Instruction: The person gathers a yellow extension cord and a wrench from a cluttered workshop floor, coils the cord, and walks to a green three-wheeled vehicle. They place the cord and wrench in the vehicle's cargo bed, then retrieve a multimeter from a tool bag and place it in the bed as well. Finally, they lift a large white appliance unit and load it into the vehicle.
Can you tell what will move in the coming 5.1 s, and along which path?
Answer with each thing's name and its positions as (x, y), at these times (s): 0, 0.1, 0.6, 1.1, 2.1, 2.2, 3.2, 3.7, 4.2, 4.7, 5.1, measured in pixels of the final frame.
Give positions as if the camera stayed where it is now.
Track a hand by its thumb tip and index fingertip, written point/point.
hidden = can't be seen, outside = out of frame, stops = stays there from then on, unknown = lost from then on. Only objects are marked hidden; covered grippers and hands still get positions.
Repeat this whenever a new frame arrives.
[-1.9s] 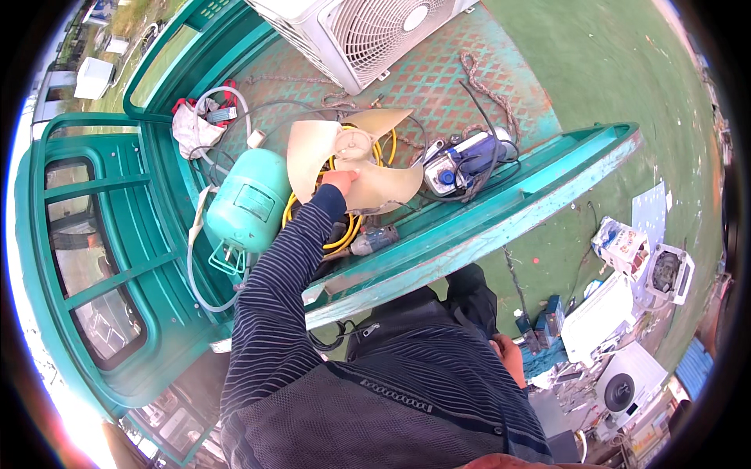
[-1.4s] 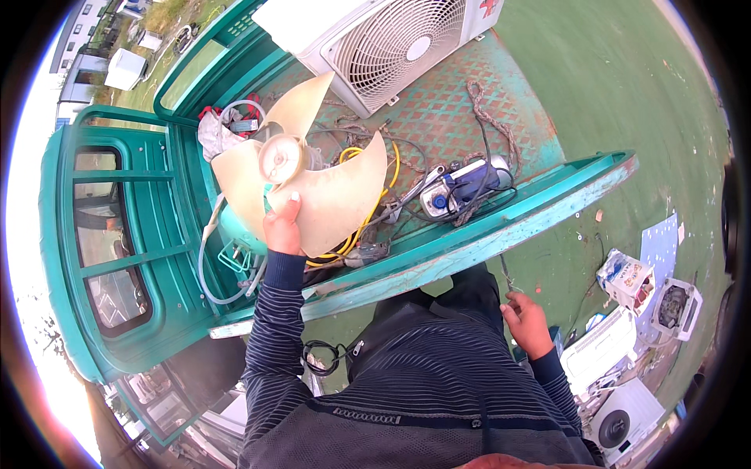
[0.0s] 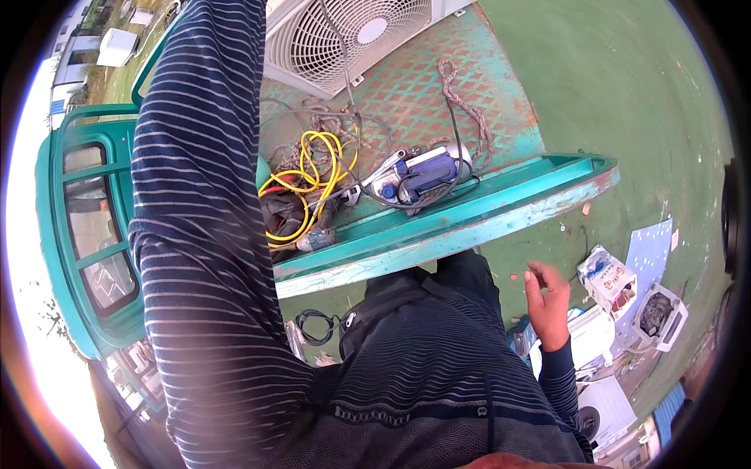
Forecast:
grey power cable: (378, 131) (378, 131) (378, 131) (378, 131) (378, 131) (378, 131) (384, 203) (362, 111) (371, 39) (248, 241) (424, 165)
left hand: outside outside (375, 174)/(371, 171) (198, 119)/(216, 130) (279, 252)/(283, 255) (275, 252)/(281, 256) (278, 257)/(282, 259) (282, 255)/(283, 258) (286, 254)/(289, 259) (305, 127)/(323, 140) (326, 103)/(336, 106)
right hand: (529, 276)/(532, 266) (537, 248)/(538, 235) (403, 192)/(407, 182) (354, 240)/(348, 216) (482, 77)/(496, 73) (469, 145)/(480, 135) (473, 184)/(472, 173) (416, 97)/(431, 96) (441, 34)/(450, 42) (458, 272)/(485, 222) (525, 253)/(555, 252)

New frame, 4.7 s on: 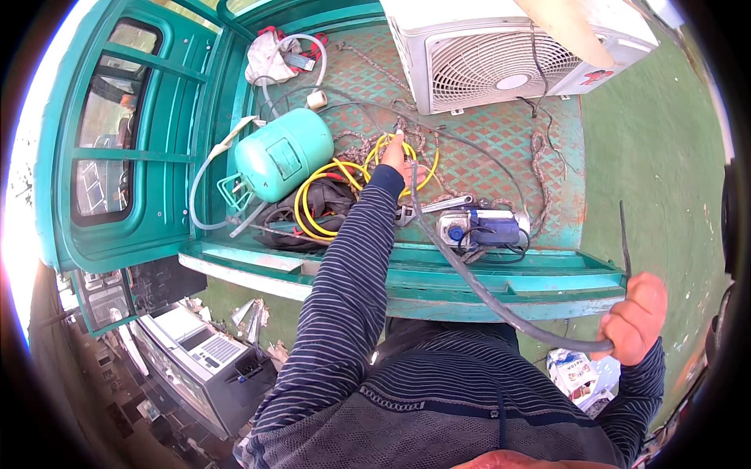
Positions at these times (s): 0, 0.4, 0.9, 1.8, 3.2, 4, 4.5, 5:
grey power cable: (475, 285) (521, 233) (480, 189) (604, 468) outside (434, 441) hidden hidden
left hand: (400, 131)/(402, 150) (416, 115)/(420, 122) (381, 88)/(384, 90) (376, 297)/(386, 280) (352, 221)/(346, 219) (357, 238)/(351, 236) (377, 279)/(378, 274) (222, 184)/(219, 173)
right hand: (579, 347)/(610, 319) (588, 339)/(603, 344) (604, 282)/(607, 291) (673, 403)/(667, 403) outside (408, 439)/(408, 445) (511, 378)/(517, 374) (435, 330)/(437, 323)

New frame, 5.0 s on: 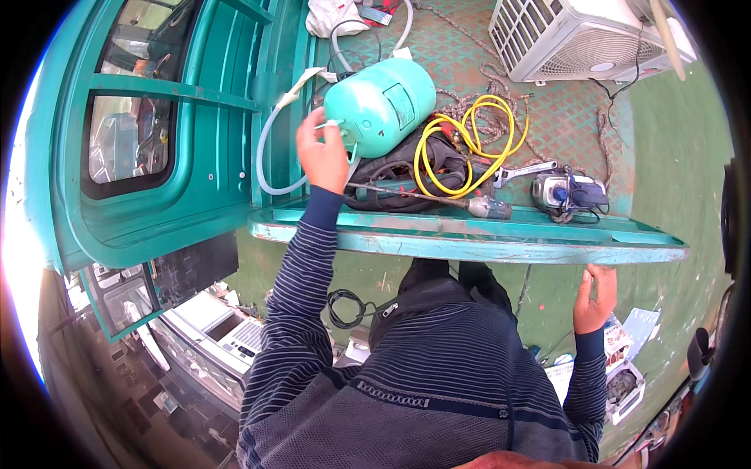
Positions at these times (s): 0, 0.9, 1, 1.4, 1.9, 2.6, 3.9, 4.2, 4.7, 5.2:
teal refrigerant tank: (378, 108) (500, 81) (581, 101) (671, 408) (603, 410) (575, 381) (586, 356) stops
left hand: (332, 124)/(323, 111) outside outside unknown
right hand: (589, 274)/(591, 267) (550, 220)/(557, 226) (593, 228)/(582, 226) (629, 453)/(634, 436) (606, 419)/(597, 414) (572, 383)/(568, 383) (537, 322)/(536, 323) (564, 295)/(562, 292) (600, 226)/(601, 219) (598, 216)/(599, 212)

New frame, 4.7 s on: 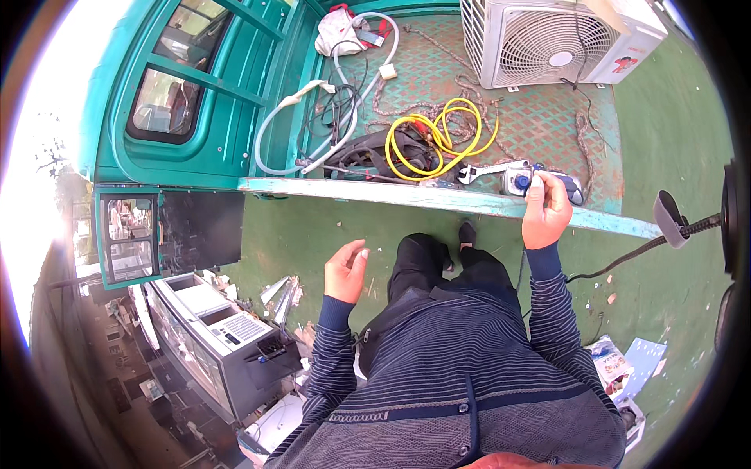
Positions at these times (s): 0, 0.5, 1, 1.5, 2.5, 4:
left hand: (364, 253)/(362, 243) (372, 144)/(375, 118) (400, 179)/(408, 177) (413, 162)/(420, 156) (351, 132)/(347, 130) (405, 163)/(405, 159)
right hand: (534, 181)/(536, 175) (537, 176)/(539, 173) (553, 191)/(557, 190) (561, 193)/(565, 193) (575, 206)/(578, 208) (566, 202)/(569, 204)

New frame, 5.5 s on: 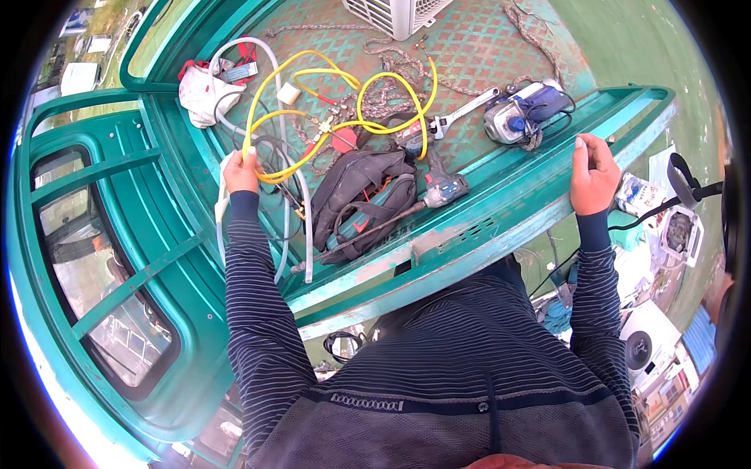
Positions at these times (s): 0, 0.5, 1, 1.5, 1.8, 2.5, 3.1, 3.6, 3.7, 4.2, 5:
long metal socket extension bar: (366, 233) (366, 233) (366, 233) (371, 227) (372, 226) (347, 198) (395, 159) (386, 153) (380, 155) (356, 178) (143, 157)
cordless impact wrench: (439, 178) (439, 178) (439, 178) (439, 178) (439, 178) (440, 175) (445, 166) (439, 166) (440, 163) (435, 157) (437, 153)
left hand: (258, 146)/(259, 146) (402, 210)/(397, 197) (329, 240)/(325, 240) (339, 252)/(332, 243) (341, 252)/(335, 249) (285, 198)/(297, 189) (383, 134)/(387, 127) (414, 134)/(432, 143) (411, 136)/(430, 146) (379, 154)/(398, 182) (197, 207)/(238, 220)
right hand: (579, 142)/(580, 138) (579, 141)/(579, 138) (582, 141)/(581, 136) (582, 141)/(582, 137) (581, 140)/(581, 136) (576, 139)/(576, 135) (538, 145)/(543, 139) (437, 164)/(447, 157) (429, 161)/(444, 157) (434, 170)/(442, 166) (429, 164)/(438, 158)

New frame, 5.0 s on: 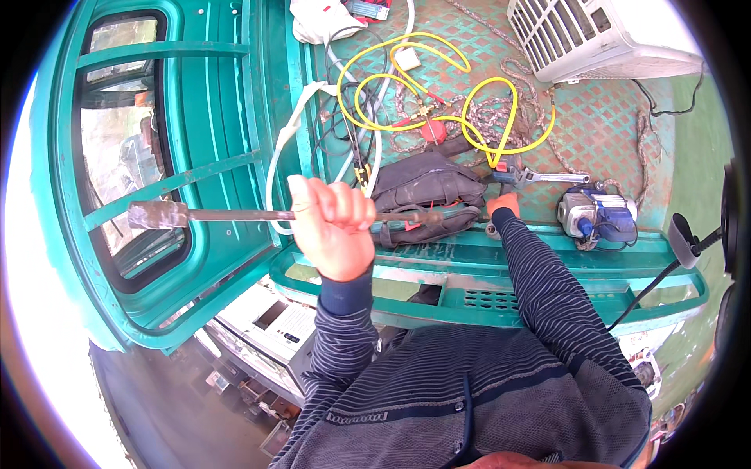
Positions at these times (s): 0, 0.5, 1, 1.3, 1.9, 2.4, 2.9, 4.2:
long metal socket extension bar: (287, 216) (337, 263) (444, 261) (506, 253) (479, 257) (344, 180) (328, 147) hidden
cordless impact wrench: (505, 191) (499, 204) stops
left hand: (285, 182)/(325, 216) (280, 229)/(292, 230) (424, 234)/(439, 224) (516, 280)/(523, 256) (488, 277)/(493, 255) (346, 187)/(347, 171) (331, 168)/(328, 159) (535, 167)/(528, 179)
right hand: (493, 198)/(503, 197) (485, 192)/(501, 199) (467, 316)/(464, 297) (506, 329)/(494, 326) (534, 314)/(522, 305) (545, 307)/(539, 295) (539, 311)/(537, 299) (678, 285)/(676, 282)

